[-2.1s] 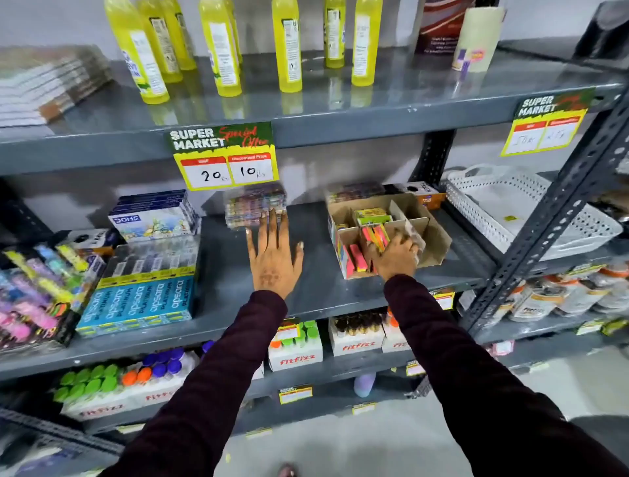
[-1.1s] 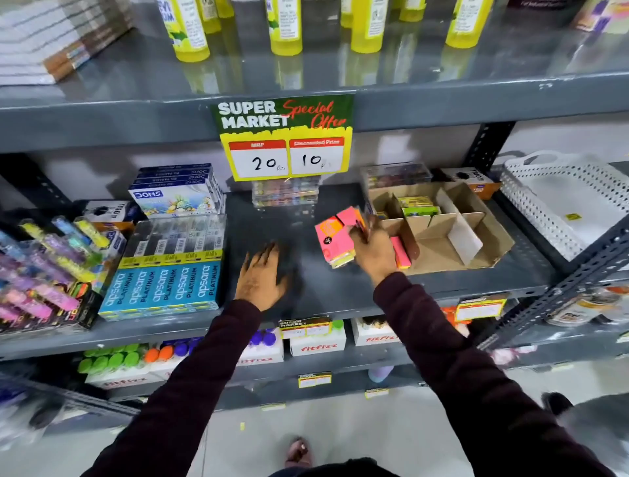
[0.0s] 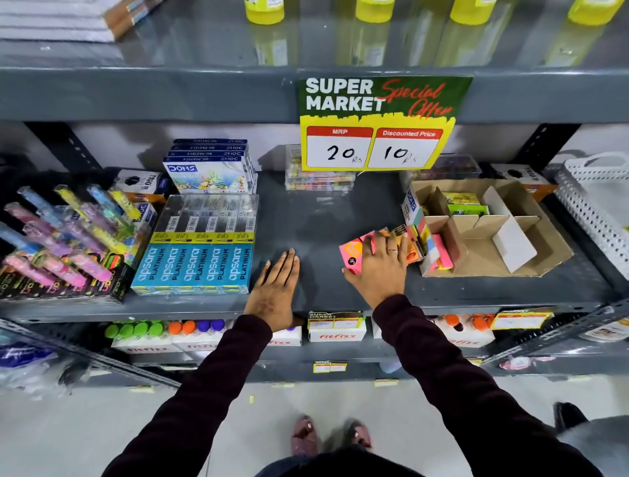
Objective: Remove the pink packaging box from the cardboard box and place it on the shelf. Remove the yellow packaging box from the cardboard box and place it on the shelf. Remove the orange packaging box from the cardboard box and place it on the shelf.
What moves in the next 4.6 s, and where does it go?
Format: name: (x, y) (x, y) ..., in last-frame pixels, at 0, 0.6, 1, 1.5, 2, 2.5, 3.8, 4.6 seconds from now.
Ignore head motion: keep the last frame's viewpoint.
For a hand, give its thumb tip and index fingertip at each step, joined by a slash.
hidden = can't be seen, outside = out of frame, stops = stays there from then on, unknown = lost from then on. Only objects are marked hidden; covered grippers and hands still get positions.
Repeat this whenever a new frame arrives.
pink packaging box: (354, 253) (308, 221) (316, 227) stops
orange packaging box: hidden (383, 250) (383, 250) (353, 249) (350, 248) (359, 224) (362, 223) hidden
orange packaging box: hidden (406, 246) (406, 246) (406, 246) (406, 246) hidden (367, 260) (359, 221)
left hand: (294, 309)/(293, 256) (307, 314)/(291, 263) (305, 322)/(291, 263) (304, 325)/(289, 263) (306, 322)/(290, 263) (310, 317)/(293, 262) (306, 327)/(289, 262) (311, 318)/(292, 261)
right hand: (347, 276)/(373, 247) (298, 233)/(324, 215) (332, 236)/(354, 221) (342, 266)/(360, 246) (359, 230)/(361, 215) (380, 211)/(375, 206) (374, 281)/(365, 237) (368, 234)/(362, 203)

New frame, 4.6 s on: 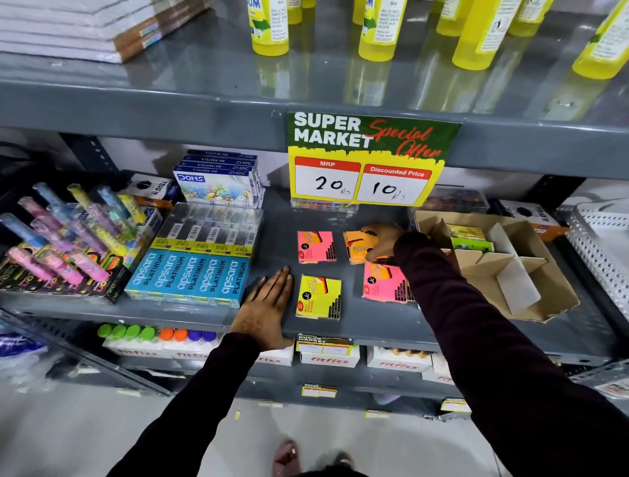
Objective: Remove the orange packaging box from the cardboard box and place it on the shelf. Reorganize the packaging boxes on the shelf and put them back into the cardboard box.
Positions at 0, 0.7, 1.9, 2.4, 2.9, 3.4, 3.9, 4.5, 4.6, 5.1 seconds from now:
pink packaging box: (385, 282) (377, 283) (314, 246) stops
yellow packaging box: hidden hidden hidden (381, 281) (327, 281) (312, 290) (316, 293) (320, 296) (321, 296) (436, 258)
left hand: (300, 340)/(287, 279) (295, 348)/(284, 281) (302, 337)/(287, 280) (292, 352)/(284, 282) (295, 341)/(288, 275) (292, 346)/(286, 279) (292, 348)/(284, 281) (299, 338)/(289, 274) (297, 340)/(288, 275) (292, 345)/(286, 283)
right hand: (367, 259)/(364, 226) (375, 308)/(380, 268) (322, 264)/(325, 230) (394, 296)/(388, 274) (324, 305)/(338, 262) (313, 315)/(319, 273) (323, 322)/(323, 270) (327, 321)/(336, 267) (328, 321)/(340, 267) (420, 279)/(466, 265)

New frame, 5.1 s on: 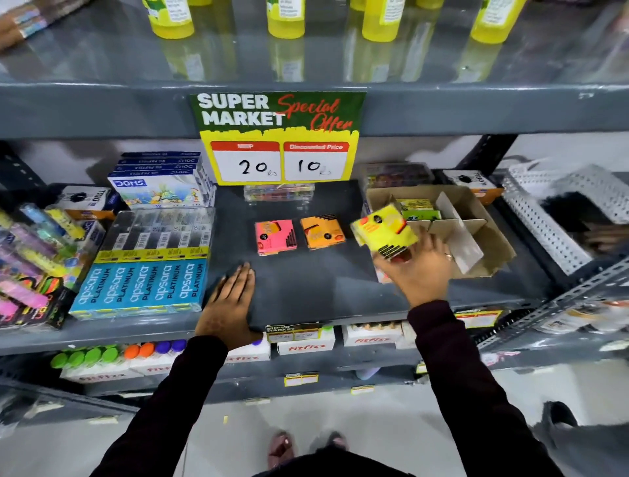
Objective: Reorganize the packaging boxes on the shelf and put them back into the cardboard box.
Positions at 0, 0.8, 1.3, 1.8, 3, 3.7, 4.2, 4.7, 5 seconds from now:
orange packaging box: (322, 232) (322, 232) (317, 231) (318, 232) (426, 248) (421, 246) (426, 253) stops
pink packaging box: (275, 236) (275, 236) (275, 236) (275, 236) (275, 236) (275, 236) (273, 235) (276, 240) (364, 227)
yellow packaging box: (385, 231) (427, 252) (427, 257) (427, 257) hidden hidden hidden hidden hidden
right hand: (372, 253)/(415, 234) (422, 261)/(443, 269) (319, 242)/(334, 227) (307, 249)/(337, 231) (423, 264)/(435, 252) (416, 255)/(432, 237) (261, 250)/(292, 240) (263, 261)/(297, 234) (342, 248)/(384, 223)

